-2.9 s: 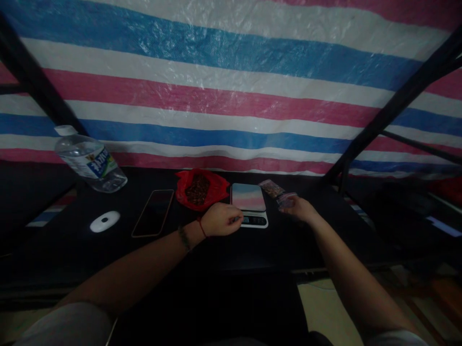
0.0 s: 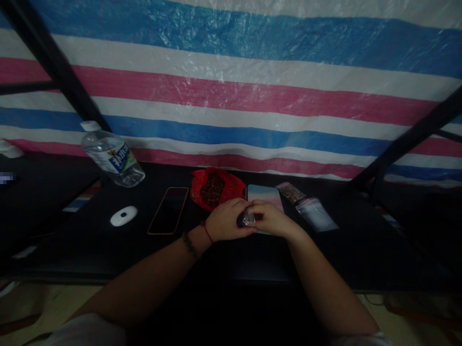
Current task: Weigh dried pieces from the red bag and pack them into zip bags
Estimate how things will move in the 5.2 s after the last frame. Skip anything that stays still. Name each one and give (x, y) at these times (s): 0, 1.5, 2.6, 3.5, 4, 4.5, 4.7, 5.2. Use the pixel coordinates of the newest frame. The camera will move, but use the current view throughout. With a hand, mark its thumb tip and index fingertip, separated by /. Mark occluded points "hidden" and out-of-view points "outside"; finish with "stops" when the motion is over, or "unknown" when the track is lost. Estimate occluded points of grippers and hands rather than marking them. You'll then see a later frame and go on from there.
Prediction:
small clear zip bag: (248, 217) (217, 223) (214, 220) (212, 214) (208, 216) (204, 212) (204, 212) (190, 199)
left hand: (256, 232)/(254, 208) (223, 233)/(217, 224) (221, 228)/(216, 222) (220, 221)/(214, 216) (216, 223)/(207, 221) (210, 220)/(212, 207) (211, 220)/(213, 210) (199, 204)/(195, 200)
right hand: (247, 225)/(242, 222) (216, 194)/(212, 195) (222, 191)/(214, 194) (223, 199)/(212, 194) (223, 194)/(215, 188) (212, 192)/(206, 193) (211, 192)/(207, 193) (206, 194)/(206, 194)

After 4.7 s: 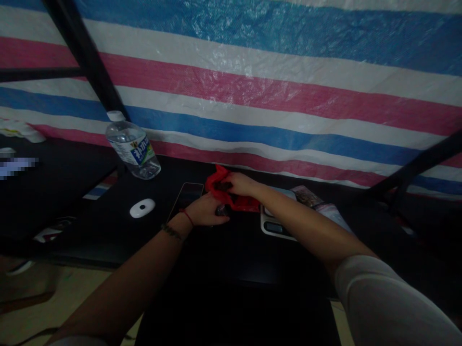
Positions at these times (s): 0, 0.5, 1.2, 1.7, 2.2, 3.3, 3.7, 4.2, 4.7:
small clear zip bag: (221, 210) (207, 195) (212, 198) (210, 198) (209, 198) (212, 203) (214, 202) (209, 197) (207, 194)
left hand: (228, 219)/(230, 208) (217, 202)/(212, 197) (222, 205)/(216, 201) (221, 203)/(214, 201) (220, 203)/(217, 199) (223, 209)/(215, 209) (223, 208)/(214, 206) (221, 201)/(214, 201) (218, 198)/(213, 197)
right hand: (227, 190)/(223, 191) (222, 191)/(221, 191) (223, 192)/(218, 184) (228, 189)/(226, 179) (229, 192)/(226, 182) (225, 192)/(219, 191) (227, 192)/(220, 190) (227, 194)/(219, 186) (227, 192)/(225, 188)

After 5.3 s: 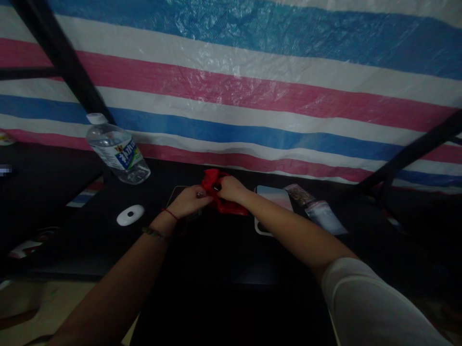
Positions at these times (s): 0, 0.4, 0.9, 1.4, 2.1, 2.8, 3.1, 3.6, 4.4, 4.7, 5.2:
small clear zip bag: (196, 206) (194, 212) (194, 213) (194, 209) (224, 212) (254, 216) (253, 214) (268, 197) (291, 172) (288, 173) (255, 201)
clump of brown dried pieces: hidden hidden (220, 185) (226, 185) (267, 188) (278, 196) stops
left hand: (212, 198)/(207, 202) (211, 198)/(205, 202) (211, 199)/(203, 203) (208, 194)/(200, 197) (232, 223)/(234, 193) (262, 231)/(267, 197) (260, 220)/(264, 193) (265, 231)/(272, 202) (244, 211)/(241, 189) (236, 206)/(230, 185) (241, 199)/(247, 184)
right hand: (218, 193)/(217, 191) (215, 192)/(212, 190) (217, 194)/(212, 186) (223, 194)/(221, 184) (266, 194)/(265, 185) (289, 198)/(287, 194) (259, 214)/(254, 215) (255, 223)/(251, 229) (300, 182)/(302, 165) (297, 185)/(298, 170) (262, 210)/(257, 194)

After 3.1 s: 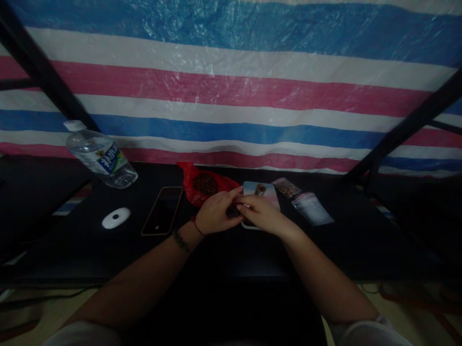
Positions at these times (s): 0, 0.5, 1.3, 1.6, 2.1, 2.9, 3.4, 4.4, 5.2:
small clear zip bag: (233, 210) (247, 193) (270, 166) (267, 167) (235, 196) (233, 212) (233, 218) (235, 204) (235, 205)
clump of brown dried pieces: (260, 189) (260, 189) (260, 189) (260, 189) (260, 189) (260, 189) (262, 189) (246, 199) hidden
left hand: (241, 215)/(243, 188) (247, 225)/(251, 196) (228, 207)/(226, 187) (223, 203)/(217, 184) (219, 195)/(226, 180) (242, 225)/(244, 205) (237, 235)/(239, 206) (245, 217)/(241, 192) (246, 219)/(243, 199)
right hand: (239, 209)/(234, 210) (236, 218)/(234, 224) (278, 175)/(281, 159) (277, 179)/(279, 164) (243, 205)/(239, 189) (262, 192)/(262, 196) (261, 195)/(263, 181) (246, 209)/(249, 196) (251, 206)/(248, 185)

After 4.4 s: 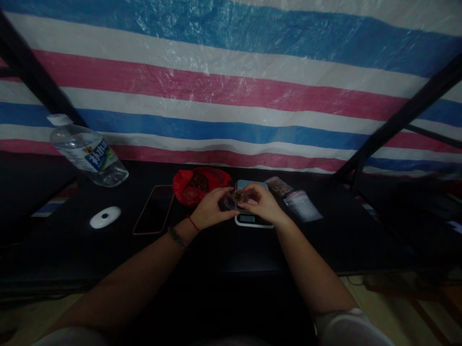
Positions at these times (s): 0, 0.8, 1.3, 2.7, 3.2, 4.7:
small clear zip bag: (229, 202) (228, 203) (228, 220) (220, 226) stops
clump of brown dried pieces: hidden hidden hidden hidden (223, 177) (211, 178)
left hand: (238, 214)/(235, 190) (239, 216)/(236, 196) (235, 235)/(244, 211) (177, 173)/(181, 177) (167, 167)/(171, 167) (195, 178)/(200, 175)
right hand: (240, 206)/(242, 193) (244, 203)/(241, 183) (245, 196)/(243, 182) (205, 185)/(200, 178) (222, 186)/(219, 175) (211, 183)/(206, 176)

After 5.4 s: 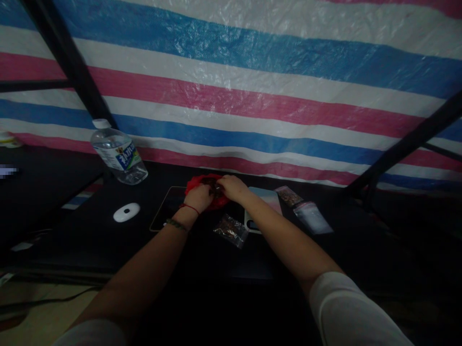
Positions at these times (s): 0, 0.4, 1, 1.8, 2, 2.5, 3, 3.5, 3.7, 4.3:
clump of brown dried pieces: (217, 187) (216, 189) (220, 184) (270, 196) (267, 198) (264, 198) (264, 198) (264, 198) (266, 199) (270, 194)
left hand: (213, 194)/(212, 195) (210, 191)/(212, 192) (208, 183)/(213, 177) (214, 189)/(220, 187) (214, 188)/(219, 186) (217, 191)/(223, 189) (220, 192)/(226, 192) (224, 196)/(229, 195) (239, 222)/(240, 219) (239, 216)/(232, 216)
right hand: (223, 188)/(218, 188) (218, 193)/(215, 191) (223, 191)/(218, 181) (267, 199)/(268, 188) (266, 202)/(269, 187) (298, 186)/(293, 186) (296, 187)/(292, 186) (289, 187)/(285, 185) (267, 198)/(269, 186) (264, 198)/(263, 185)

